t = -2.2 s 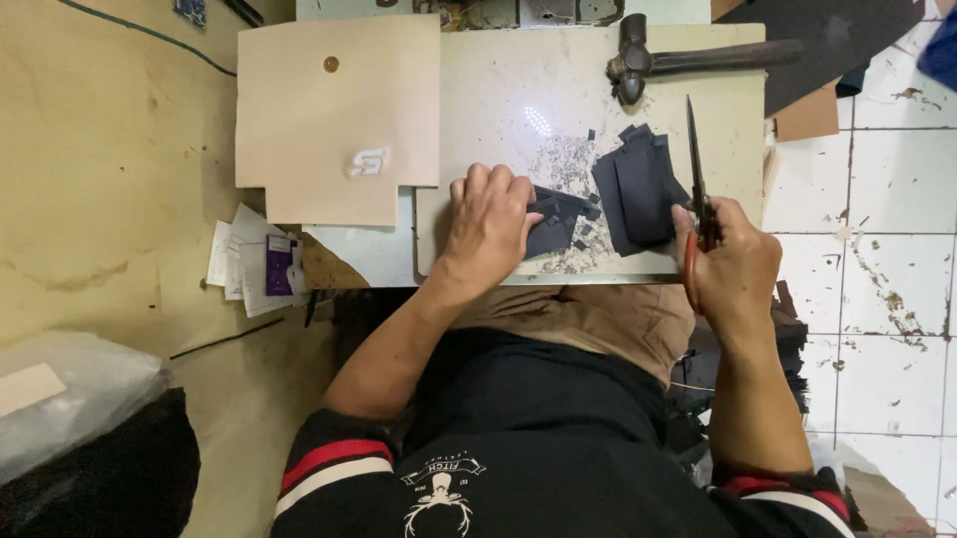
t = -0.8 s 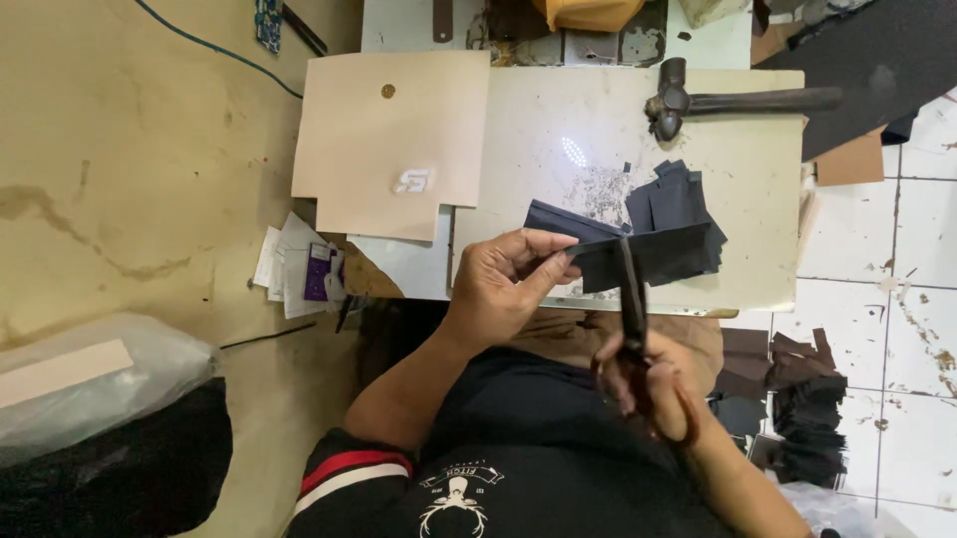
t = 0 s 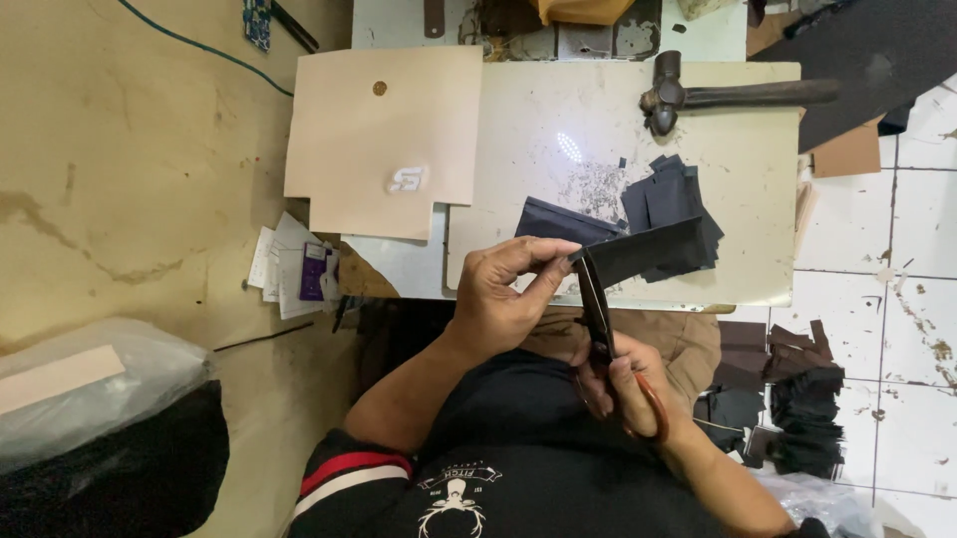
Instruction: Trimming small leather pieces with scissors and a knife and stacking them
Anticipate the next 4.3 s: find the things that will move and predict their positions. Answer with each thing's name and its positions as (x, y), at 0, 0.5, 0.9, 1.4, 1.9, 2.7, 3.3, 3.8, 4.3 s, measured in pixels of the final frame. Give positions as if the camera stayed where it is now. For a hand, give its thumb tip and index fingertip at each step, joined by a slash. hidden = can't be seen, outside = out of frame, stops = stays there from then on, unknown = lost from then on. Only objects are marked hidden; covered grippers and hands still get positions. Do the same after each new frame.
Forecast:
red-handled scissors: (604, 347) (650, 309) (654, 259) (621, 350) (619, 352) (720, 272) (681, 266) (677, 297) (697, 319)
black leather piece: (636, 253) (589, 286) (588, 324) (584, 326) (583, 327) (672, 248) hidden hidden hidden
black leather piece: (565, 223) (565, 223) (565, 223) (565, 223) (565, 223) (576, 239) (589, 284) (589, 315) (592, 317)
left hand: (574, 263)/(578, 248) (563, 267)/(578, 235) (586, 296)/(592, 258) (580, 288)/(581, 247) (581, 290)/(585, 249) (568, 231)/(575, 207) (586, 278)/(582, 269) (586, 276)/(585, 277) (593, 279)/(593, 276)
right hand: (618, 362)/(572, 364) (597, 300)/(621, 275) (605, 270)/(624, 257) (600, 341)/(600, 333) (604, 359)/(599, 356) (687, 270)/(695, 277) (646, 274)/(649, 259) (645, 318)/(668, 281) (696, 324)/(703, 298)

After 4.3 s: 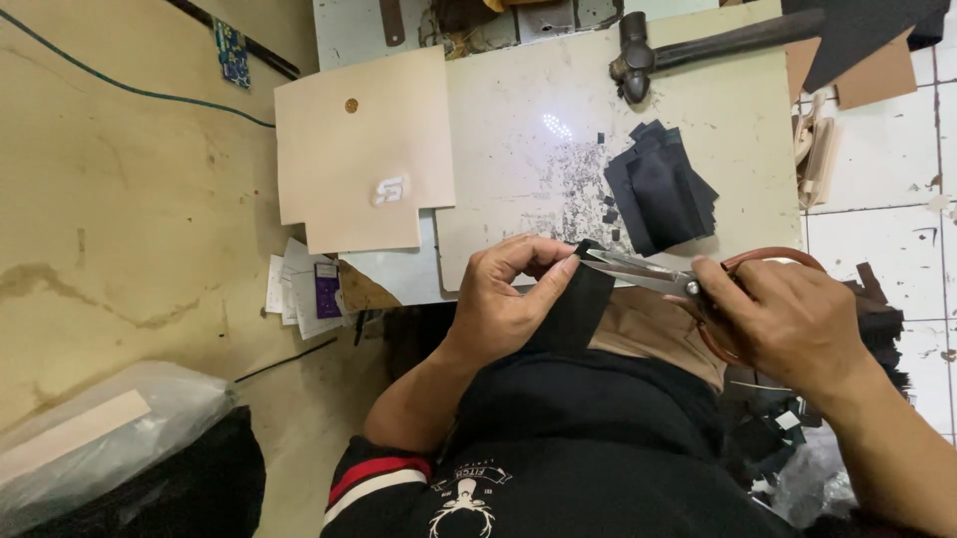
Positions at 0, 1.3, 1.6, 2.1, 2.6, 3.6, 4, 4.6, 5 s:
red-handled scissors: (695, 287) (600, 244) (577, 243) (604, 252) (599, 326) (597, 328) (592, 328) (538, 159) (514, 152)
black leather piece: (574, 302) (535, 287) (528, 296) (527, 321) (534, 319) (532, 318) (529, 318) (480, 290) (515, 275)
left hand: (573, 262)/(573, 260) (560, 267)/(563, 265) (535, 264)/(536, 243) (522, 263)/(534, 236) (533, 272)/(543, 228) (534, 274)/(546, 244) (530, 273)/(543, 243) (471, 244)/(478, 233) (508, 225)/(516, 215)
right hand: (695, 291)/(698, 264) (565, 252)/(575, 241) (547, 252)/(550, 247) (561, 269)/(567, 263) (570, 335)/(570, 330) (572, 330)/(579, 332) (567, 328)/(569, 327) (533, 192)/(553, 156) (547, 188)/(540, 156)

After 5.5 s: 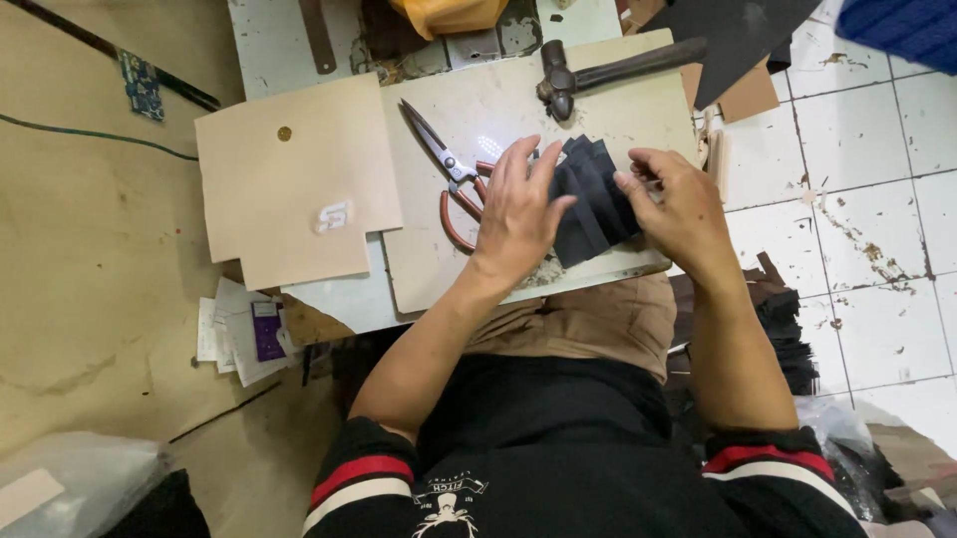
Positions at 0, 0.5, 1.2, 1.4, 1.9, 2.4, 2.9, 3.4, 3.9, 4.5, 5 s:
stack of black leather pieces: (595, 194) (588, 198) (672, 155) (579, 230) (537, 244) (607, 238) (674, 165) (670, 141) (562, 185) (603, 154) (594, 179)
black leather piece: (571, 221) (565, 220) (557, 237) hidden hidden hidden hidden hidden hidden hidden hidden
left hand: (569, 199)/(558, 146) (571, 225)/(545, 170) (561, 195)/(562, 182) (563, 195)/(560, 195) (542, 207)/(539, 194) (561, 191)/(569, 168) (572, 285)/(591, 250) (558, 284)/(585, 247) (557, 287)/(565, 262) (543, 236)/(554, 220) (565, 254)/(566, 241)
right hand: (617, 177)/(628, 156) (589, 195)/(606, 160) (667, 158)/(688, 137) (613, 254)/(579, 253) (567, 290)/(533, 270) (612, 250)/(619, 216) (677, 181)/(689, 163) (672, 147)/(690, 124) (567, 192)/(572, 164) (604, 160)/(613, 135) (602, 187)/(613, 167)

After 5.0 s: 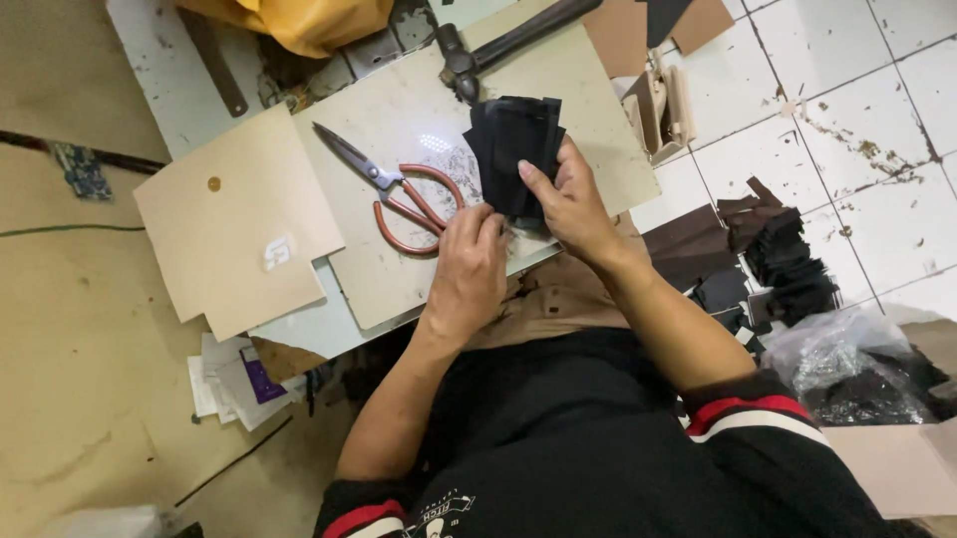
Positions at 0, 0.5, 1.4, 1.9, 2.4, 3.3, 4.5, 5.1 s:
stack of black leather pieces: (516, 155) (513, 205) (539, 144) (520, 152) (540, 180) (533, 204) (671, 252) (721, 245)
left hand: (503, 238)/(501, 224) (462, 234)/(474, 210) (526, 283)/(520, 278) (519, 295)/(511, 288) (499, 256)/(500, 218) (507, 275)/(503, 266) (596, 282)/(595, 286) (648, 278)/(647, 275)
right hand: (527, 162)/(532, 139) (522, 216)/(523, 184) (542, 153)/(546, 123) (529, 158)/(533, 131) (545, 191)/(545, 157) (535, 220)/(537, 195) (678, 265)/(685, 250) (731, 260)/(741, 243)

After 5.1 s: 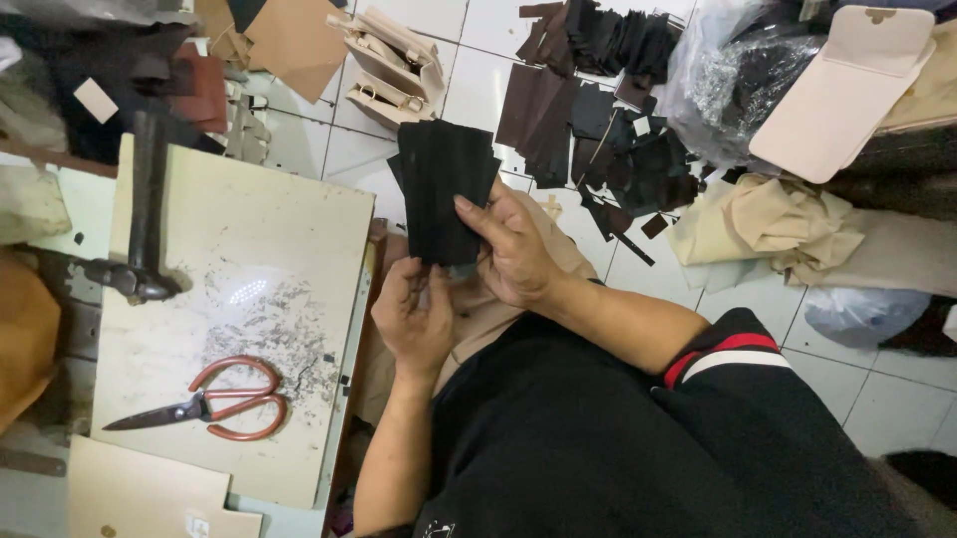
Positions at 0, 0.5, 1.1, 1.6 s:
stack of black leather pieces: (444, 191) (488, 162) (552, 92) (638, 58)
left hand: (432, 267)/(426, 267) (468, 238)/(472, 251) (508, 164)/(510, 157) (556, 115)/(548, 101)
right hand: (457, 199)/(453, 175) (505, 176)/(501, 152) (558, 94)/(558, 77) (634, 61)/(640, 55)

